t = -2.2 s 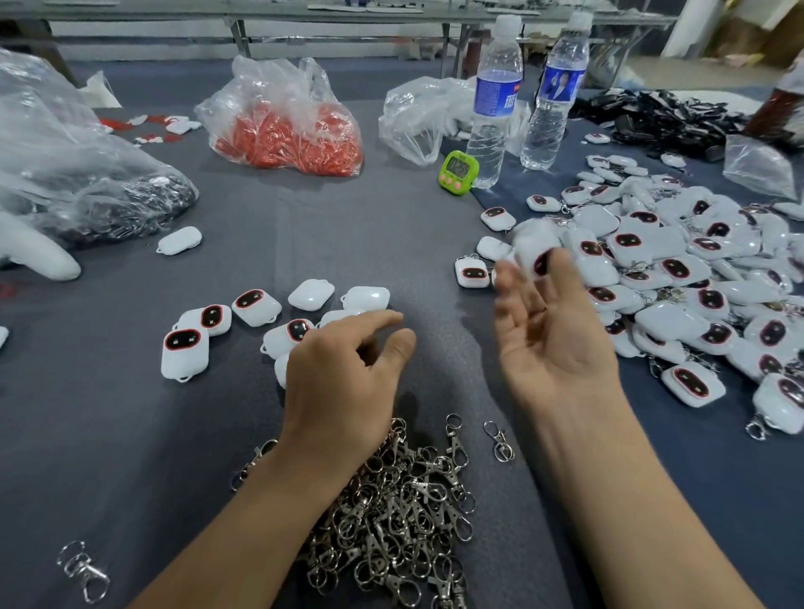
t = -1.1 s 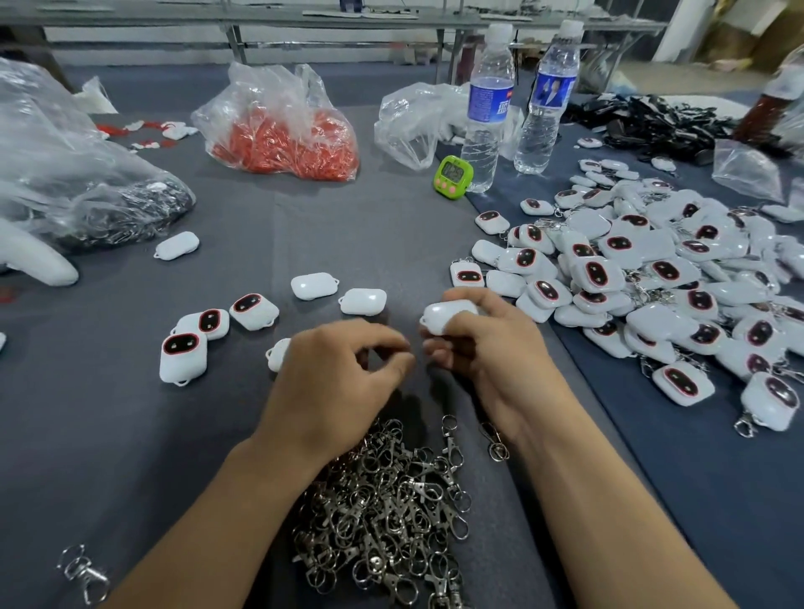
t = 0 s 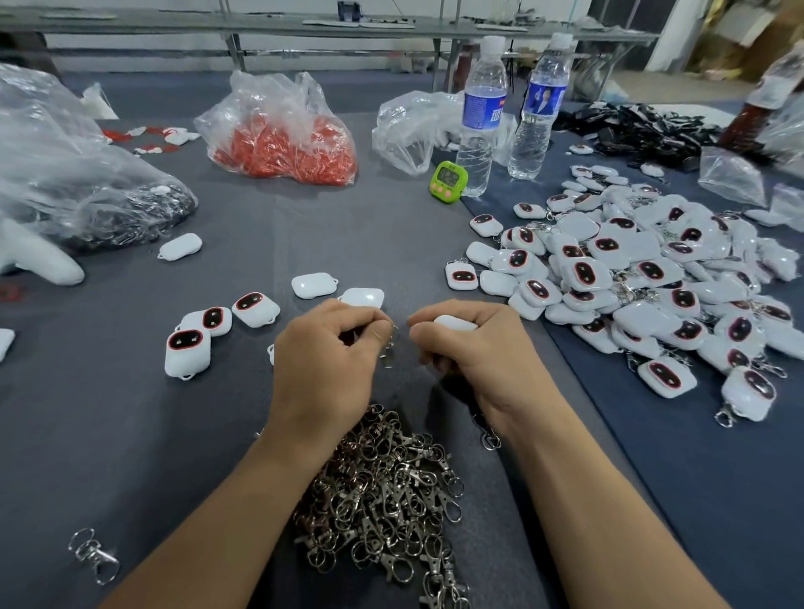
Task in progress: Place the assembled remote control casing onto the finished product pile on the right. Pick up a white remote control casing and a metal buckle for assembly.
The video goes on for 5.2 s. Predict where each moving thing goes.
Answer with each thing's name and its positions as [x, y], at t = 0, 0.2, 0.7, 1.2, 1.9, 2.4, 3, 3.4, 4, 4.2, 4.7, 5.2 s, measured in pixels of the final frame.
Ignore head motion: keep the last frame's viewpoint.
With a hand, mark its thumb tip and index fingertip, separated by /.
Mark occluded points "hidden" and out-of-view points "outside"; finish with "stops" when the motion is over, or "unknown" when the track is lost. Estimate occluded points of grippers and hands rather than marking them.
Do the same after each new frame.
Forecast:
white remote casing: [454, 325] [450, 326] [450, 329] [445, 329] [449, 329] [442, 331] [421, 334] [420, 348] [437, 327] [435, 327] [430, 340] [429, 329]
metal buckle: [388, 345] [397, 345] [405, 346] [400, 334] [409, 346] [382, 326] [395, 352] [390, 348] [410, 331] [410, 328] [404, 349] [403, 337]
left hand: [385, 322]/[394, 325] [392, 318]/[405, 319] [399, 337]/[410, 318] [396, 330]/[398, 322] [405, 337]/[413, 330] [379, 329]/[385, 327] [400, 363]/[403, 361] [395, 369]/[389, 372] [406, 322]/[410, 315] [414, 329]/[410, 324] [407, 351]/[395, 360] [406, 338]/[399, 353]
right hand: [410, 336]/[407, 329] [405, 338]/[402, 331] [407, 339]/[403, 335] [403, 339]/[402, 326] [408, 340]/[400, 333] [407, 346]/[398, 329] [421, 344]/[405, 326] [421, 362]/[398, 344] [433, 331]/[415, 318] [431, 331]/[413, 319] [425, 342]/[406, 327] [427, 335]/[409, 319]

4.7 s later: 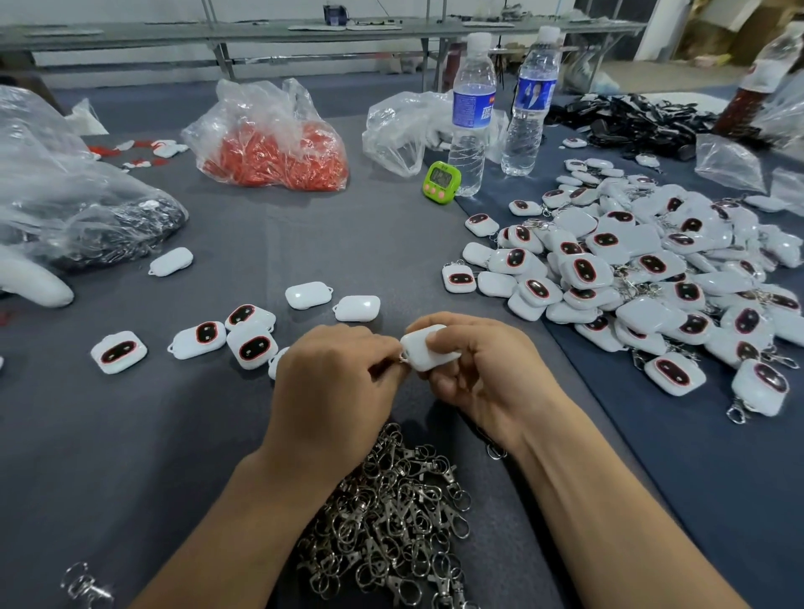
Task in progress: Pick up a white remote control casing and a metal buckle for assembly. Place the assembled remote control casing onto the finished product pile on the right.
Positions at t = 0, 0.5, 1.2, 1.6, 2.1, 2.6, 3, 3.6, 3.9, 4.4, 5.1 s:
white remote casing: [428, 348] [427, 337] [431, 334] [428, 332] [405, 336] [420, 328] [441, 316] [594, 243] stops
metal buckle: [402, 359] [400, 347] [404, 337] [403, 346] [396, 346] [389, 347] [407, 346] hidden hidden hidden hidden
white remote casing: [357, 308] [357, 308] [357, 308] [357, 308] [357, 308] [357, 308] [357, 308] [357, 308] [345, 309] [390, 309] [437, 320]
white remote casing: [171, 261] [171, 261] [171, 261] [171, 261] [171, 261] [171, 261] [171, 261] [171, 261] [181, 254] [294, 297] [302, 300]
white remote casing: [249, 319] [249, 319] [249, 319] [249, 319] [249, 319] [249, 319] [249, 319] [249, 319] [249, 319] [325, 322] [318, 324]
white remote casing: [253, 347] [253, 347] [253, 347] [253, 347] [253, 347] [253, 347] [253, 347] [253, 347] [253, 347] [311, 409] hidden
white remote casing: [197, 339] [197, 339] [197, 339] [197, 339] [197, 339] [197, 339] [197, 339] [221, 341] [229, 342] [318, 364] hidden
white remote casing: [118, 352] [118, 352] [118, 352] [118, 352] [118, 352] [118, 352] [118, 352] [177, 333] [199, 326] hidden hidden
left hand: [405, 361]/[393, 371] [403, 347]/[397, 364] [408, 337]/[421, 345] [413, 347]/[413, 360] [370, 395]/[366, 404] [389, 348]/[380, 376] [383, 347]/[386, 322] [220, 300]/[182, 296] [229, 266]/[197, 251] [311, 289]/[312, 268] [418, 373]/[425, 357]
right hand: [424, 351]/[402, 336] [425, 343]/[406, 328] [426, 338]/[408, 322] [424, 335]/[405, 321] [397, 336]/[388, 333] [407, 330]/[394, 318] [431, 312]/[423, 295] [315, 394]/[338, 303] [299, 340]/[337, 270] [393, 305]/[372, 301] [410, 346]/[412, 330]

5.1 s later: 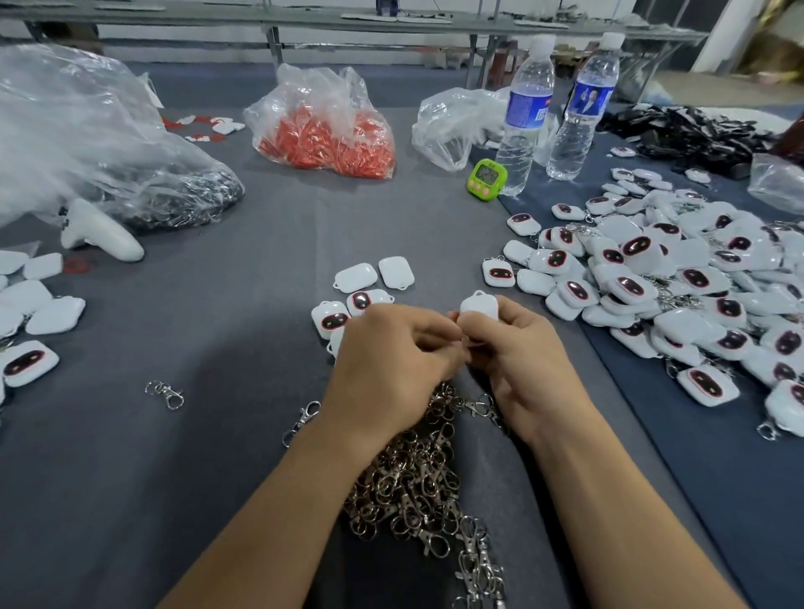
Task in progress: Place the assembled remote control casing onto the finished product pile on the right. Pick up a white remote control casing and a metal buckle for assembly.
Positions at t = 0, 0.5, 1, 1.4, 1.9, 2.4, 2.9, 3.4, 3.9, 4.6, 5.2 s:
white remote casing: [479, 308] [479, 326] [478, 323] [478, 323] [486, 323] [474, 331] [487, 321] [424, 339] [442, 323] stops
white remote casing: [428, 362] [428, 362] [428, 362] [428, 362] [428, 362] [428, 362] [428, 362] [392, 363] [481, 323] stops
metal buckle: [460, 342] [427, 316] [431, 317] [429, 312] [437, 321] [427, 333] [433, 323] [372, 303] [432, 337] [437, 344] [433, 348]
left hand: [459, 353]/[468, 339] [413, 323]/[422, 290] [424, 319]/[422, 291] [419, 313]/[421, 290] [432, 323]/[437, 299] [428, 318]/[427, 312] [434, 321]/[434, 311] [368, 280]/[364, 269] [432, 321]/[435, 290] [434, 338]/[437, 333] [427, 343]/[435, 348]
right hand: [452, 328]/[456, 315] [431, 329]/[425, 314] [428, 327]/[427, 336] [424, 328]/[424, 331] [440, 323]/[434, 320] [431, 331]/[423, 317] [436, 324]/[428, 322] [381, 355]/[391, 330] [435, 327]/[430, 315] [437, 328]/[429, 329] [436, 331]/[431, 327]

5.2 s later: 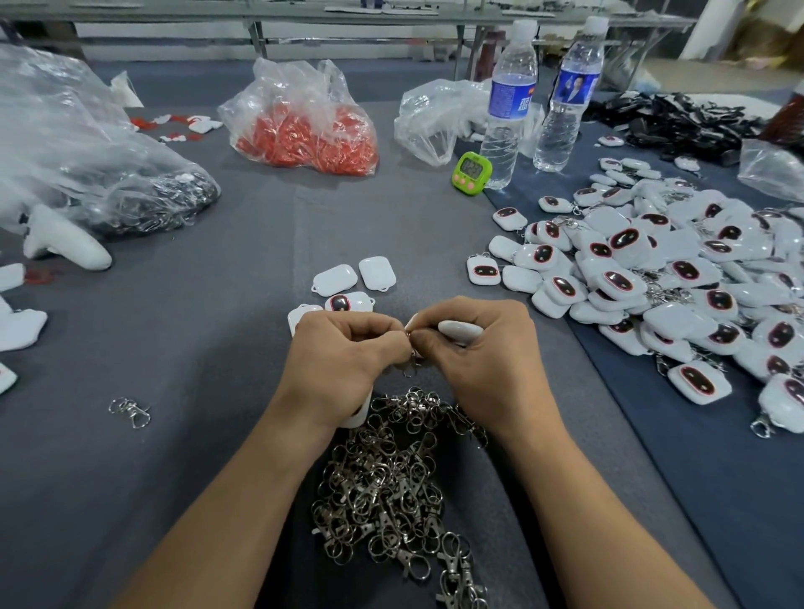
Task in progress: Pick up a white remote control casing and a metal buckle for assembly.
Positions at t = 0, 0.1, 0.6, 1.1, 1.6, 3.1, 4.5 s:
white remote casing: [460, 331] [459, 329] [462, 321] [451, 342] [445, 333] [437, 342] [447, 350]
metal buckle: [412, 354] [412, 351] [418, 365] [417, 360] [412, 346] [406, 349] [422, 369]
left hand: [405, 349]/[414, 354] [406, 341]/[415, 340] [427, 373]/[425, 362] [420, 369]/[418, 369] [411, 337]/[416, 328] [405, 347]/[394, 360] [425, 370]/[433, 356]
right hand: [415, 335]/[409, 332] [416, 332]/[406, 327] [443, 333]/[435, 317] [444, 354]/[437, 328] [439, 344]/[436, 319] [417, 345]/[415, 333] [440, 351]/[419, 334]

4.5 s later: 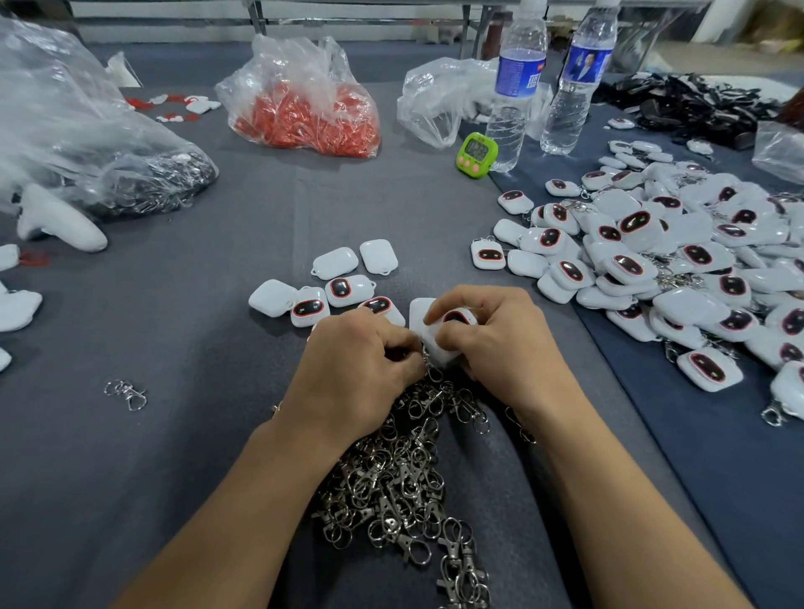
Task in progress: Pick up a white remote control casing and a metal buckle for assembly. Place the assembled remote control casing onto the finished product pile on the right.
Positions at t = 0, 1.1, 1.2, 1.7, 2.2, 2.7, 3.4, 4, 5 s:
white remote casing: [422, 313] [422, 313] [422, 313] [422, 313] [422, 313] [422, 313] [422, 313] [432, 321] [457, 306]
white remote casing: [450, 334] [459, 302] [456, 302] [456, 299] [451, 303] [442, 301] hidden hidden hidden
metal buckle: [423, 354] [431, 302] [427, 302] [427, 302] [421, 319] [412, 322] hidden hidden hidden
left hand: [426, 354]/[435, 340] [430, 306]/[448, 296] [430, 308]/[447, 305] [432, 304]/[449, 318] [423, 323]/[426, 346] [407, 320]/[393, 355] [363, 280]/[371, 274] [375, 319]/[389, 291] [436, 380]/[440, 365]
right hand: [442, 336]/[421, 318] [450, 300]/[444, 283] [448, 301]/[443, 282] [449, 299]/[442, 278] [446, 299]/[458, 284] [437, 293]/[451, 279] [543, 247]/[509, 225] [426, 335]/[414, 294] [434, 309]/[436, 295]

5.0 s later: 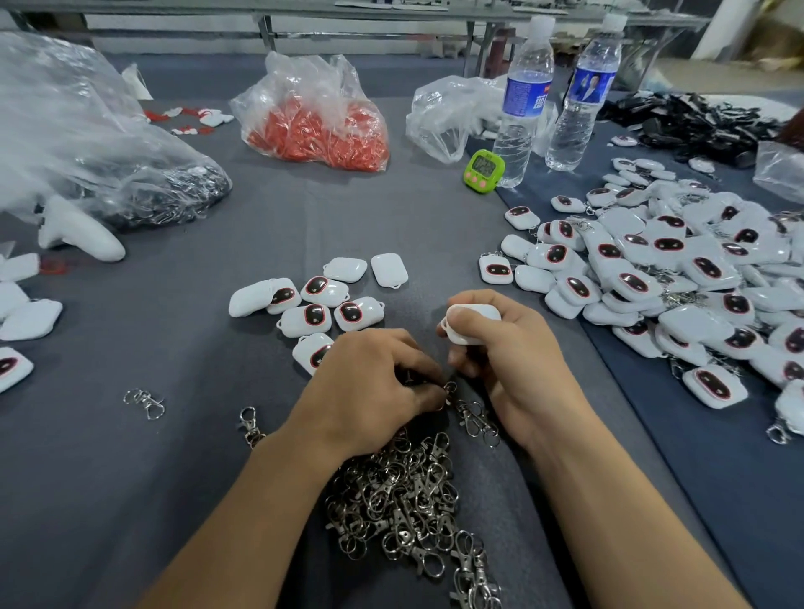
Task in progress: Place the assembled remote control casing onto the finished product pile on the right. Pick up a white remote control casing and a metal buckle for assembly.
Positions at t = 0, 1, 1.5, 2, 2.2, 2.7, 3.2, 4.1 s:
white remote casing: [471, 323] [470, 329] [467, 331] [473, 333] [477, 329] [483, 327] [480, 331] [476, 341]
metal buckle: [448, 390] [417, 324] [413, 333] [422, 334] [421, 325] [429, 334] [432, 337] [412, 339]
left hand: [447, 393]/[451, 378] [413, 325]/[416, 310] [411, 324]/[414, 305] [421, 326]/[430, 318] [418, 322]/[428, 319] [425, 331]/[434, 316] [430, 343]/[438, 334] [400, 343]/[396, 350]
right hand: [445, 323]/[448, 310] [419, 338]/[411, 329] [415, 335]/[412, 334] [427, 334]/[424, 338] [424, 329]/[420, 330] [434, 326]/[428, 323] [432, 334]/[426, 338] [462, 336]/[468, 300]

